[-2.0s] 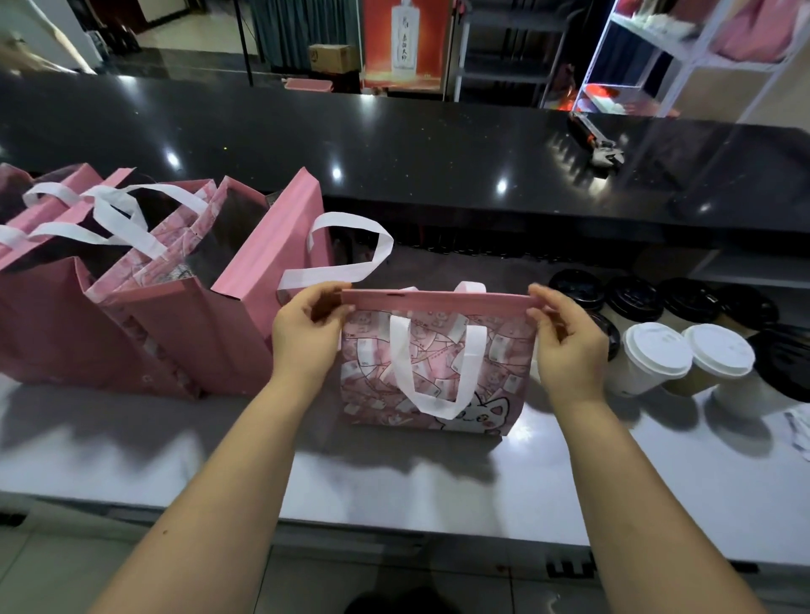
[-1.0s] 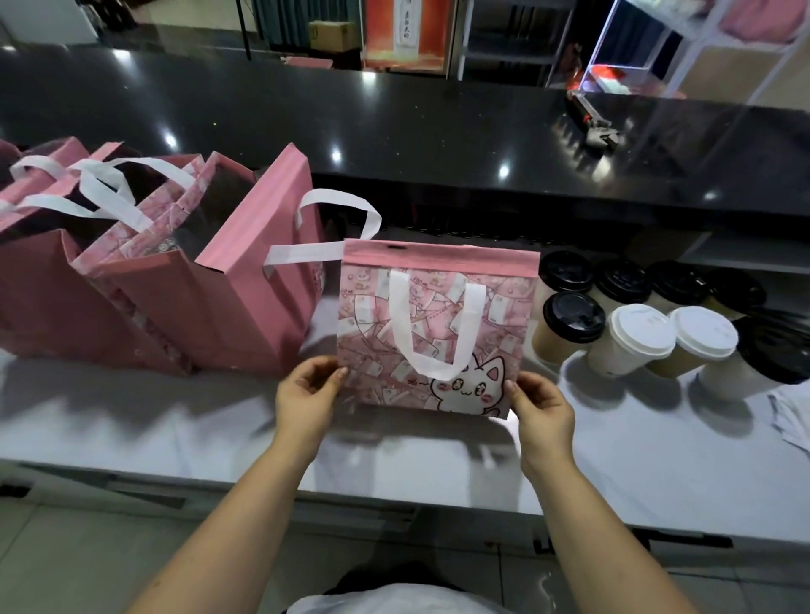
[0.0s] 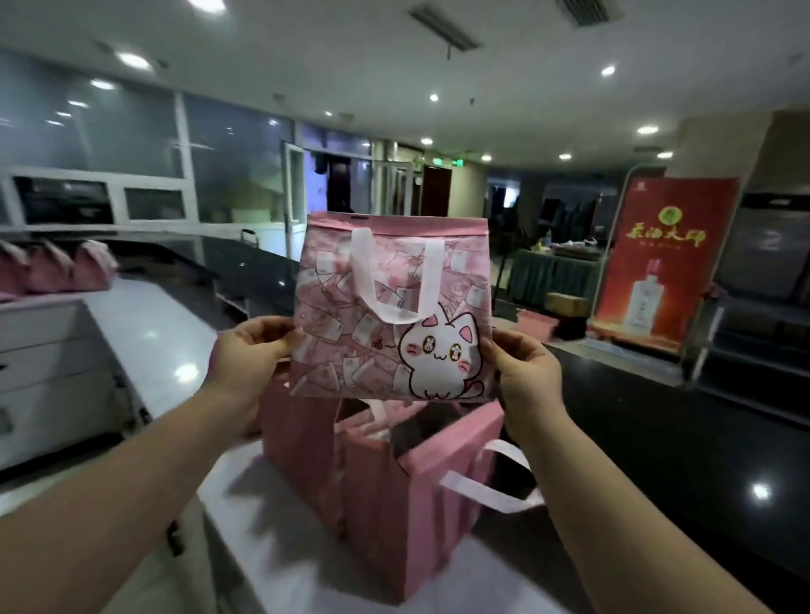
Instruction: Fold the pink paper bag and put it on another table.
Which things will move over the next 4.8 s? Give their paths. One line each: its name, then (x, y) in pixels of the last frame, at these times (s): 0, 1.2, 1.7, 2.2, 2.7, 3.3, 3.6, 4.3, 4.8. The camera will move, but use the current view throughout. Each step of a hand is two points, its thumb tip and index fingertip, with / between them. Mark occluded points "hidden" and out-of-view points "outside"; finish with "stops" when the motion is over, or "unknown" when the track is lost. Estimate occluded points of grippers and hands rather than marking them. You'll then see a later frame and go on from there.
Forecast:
pink cat-print paper bag: (394, 309) outside outside outside outside outside outside outside outside
left hand: (304, 332)/(300, 324) outside outside outside outside outside outside outside outside
right hand: (483, 341)/(483, 336) (70, 256)/(64, 254) (45, 234)/(37, 229) (38, 213)/(35, 211) outside outside outside outside outside

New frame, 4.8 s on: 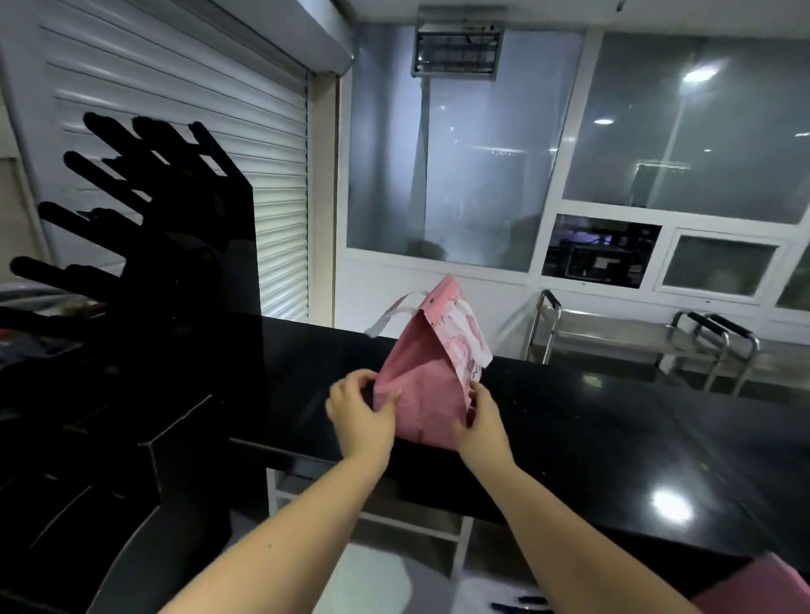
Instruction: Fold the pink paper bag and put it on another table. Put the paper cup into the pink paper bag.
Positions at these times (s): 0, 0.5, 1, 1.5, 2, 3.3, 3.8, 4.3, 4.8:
pink cat-print paper bag: (430, 367) (436, 364) (434, 369) (430, 373) (438, 401) hidden hidden hidden hidden
left hand: (402, 393)/(383, 378) (420, 387)/(405, 373) (394, 428)/(386, 424) (398, 395)/(388, 378) (761, 460)/(766, 416) unknown
right hand: (446, 417)/(461, 384) (438, 377)/(457, 373) (456, 427)/(461, 418) (462, 421)/(471, 413) outside unknown

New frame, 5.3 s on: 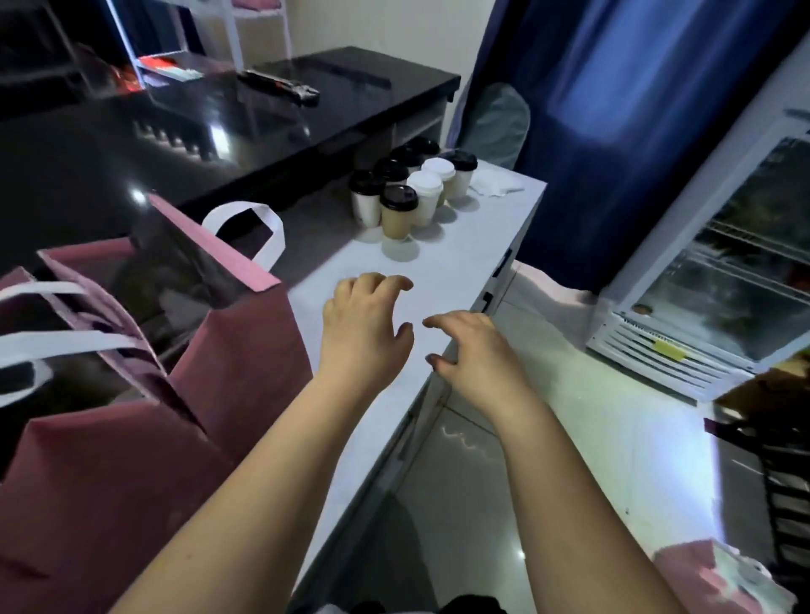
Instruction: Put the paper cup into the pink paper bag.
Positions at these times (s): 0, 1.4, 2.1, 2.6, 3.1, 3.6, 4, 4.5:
pink cat-print paper bag: (221, 329) (229, 321) (348, 277) (373, 258) (385, 244) (377, 243) stops
left hand: (400, 316)/(401, 276) (202, 363)/(159, 334) (298, 321)/(272, 297) (343, 301)/(340, 286) (365, 304)/(343, 289) (474, 305)/(453, 293) (524, 285)/(504, 268) (467, 211)/(446, 198)
right hand: (429, 349)/(423, 315) (285, 316)/(269, 315) (431, 227)/(413, 226) (430, 238)/(423, 237) (435, 250)/(441, 227) (496, 280)/(485, 264) (538, 285)/(519, 265) (488, 215)/(473, 197)

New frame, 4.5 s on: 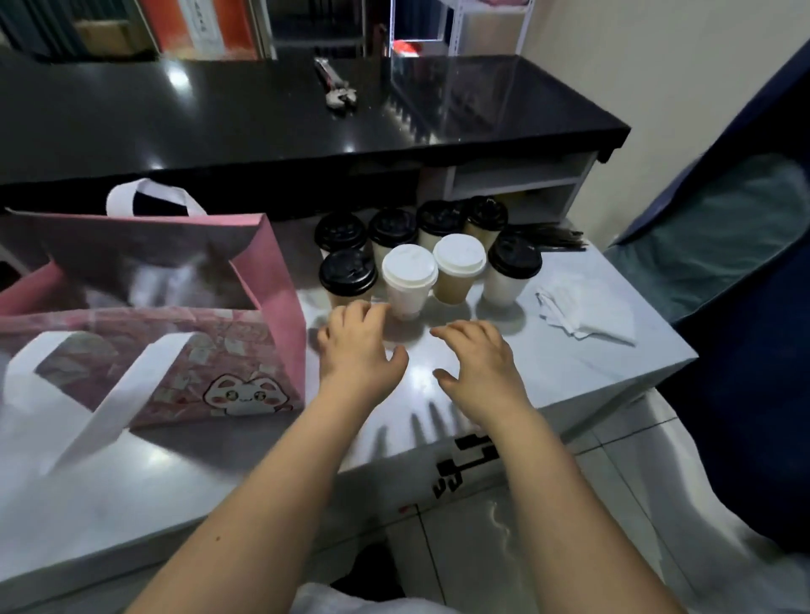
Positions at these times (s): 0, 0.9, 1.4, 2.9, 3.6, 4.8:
pink cat-print paper bag: (158, 329) (158, 329) (158, 329) (190, 327) (180, 313) (192, 320)
brown paper cup with black lid: (348, 280) (345, 287) (338, 305) (23, 115) (191, 259) hidden
left hand: (398, 343)/(385, 307) (344, 309)/(321, 279) (350, 323)/(322, 287) (80, 283)/(89, 212) (101, 358)/(86, 211) (118, 380)/(61, 228)
right hand: (439, 367)/(434, 326) (353, 306)/(332, 262) (352, 334)/(336, 289) (3, 138)/outside (198, 280)/(154, 220) (139, 362)/(130, 316)

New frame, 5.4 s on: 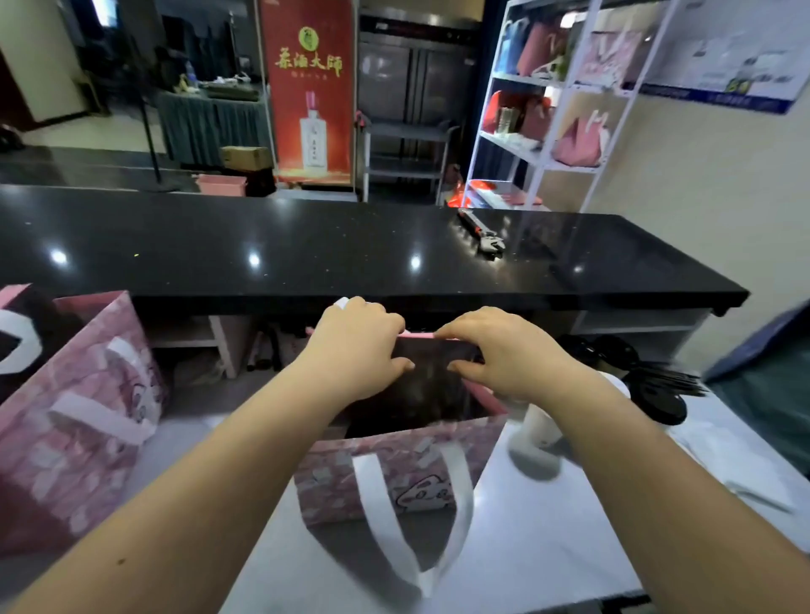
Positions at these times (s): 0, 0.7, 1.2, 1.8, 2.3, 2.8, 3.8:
pink cat-print paper bag: (399, 437) (399, 437) (399, 437) (399, 437) (390, 425) (396, 427) (414, 424)
white paper cup with black lid: (489, 368) (489, 368) (488, 368) (478, 352) (500, 290) (423, 371) (433, 422)
left hand: (418, 355)/(406, 324) (551, 347)/(544, 325) (502, 336)/(490, 310) (489, 322)/(479, 290) (433, 362)/(422, 347) (403, 411)/(405, 343) (395, 467)/(401, 334)
right hand: (449, 364)/(434, 333) (588, 361)/(572, 338) (508, 372)/(486, 338) (504, 371)/(471, 335) (511, 301)/(488, 238) (424, 383)/(395, 322) (444, 424)/(412, 384)

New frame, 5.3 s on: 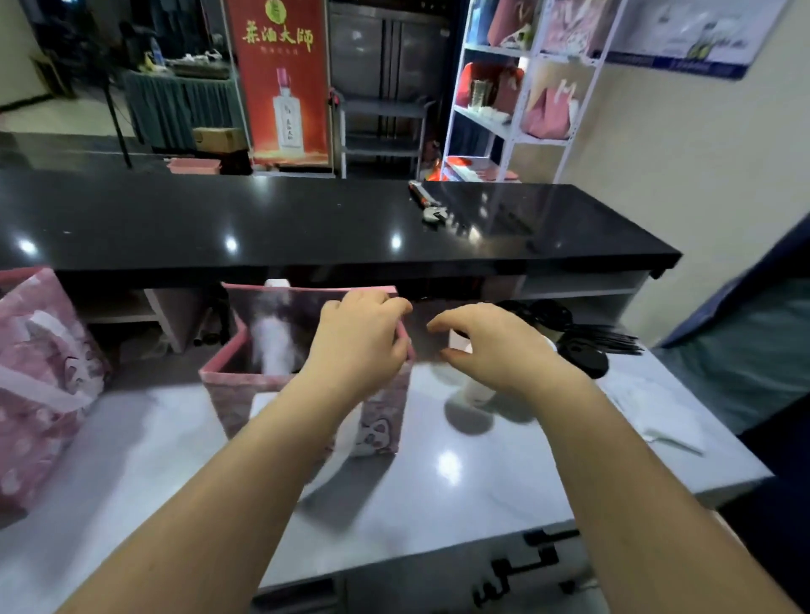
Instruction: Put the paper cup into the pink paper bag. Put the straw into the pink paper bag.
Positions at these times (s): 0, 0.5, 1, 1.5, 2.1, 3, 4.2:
black wrapped straw: hidden hidden hidden hidden hidden (599, 343) (579, 315)
left hand: (421, 332)/(422, 298) (660, 495)/(647, 458) (675, 491)/(668, 465) (663, 396)/(657, 376) (615, 352)/(604, 335) (608, 353)/(600, 341) (583, 349)/(564, 329)
right hand: (450, 354)/(435, 330) (703, 518)/(691, 479) (723, 530)/(708, 503) (694, 409)/(686, 394) (641, 345)/(627, 337) (606, 331)/(603, 331) (599, 325)/(600, 322)

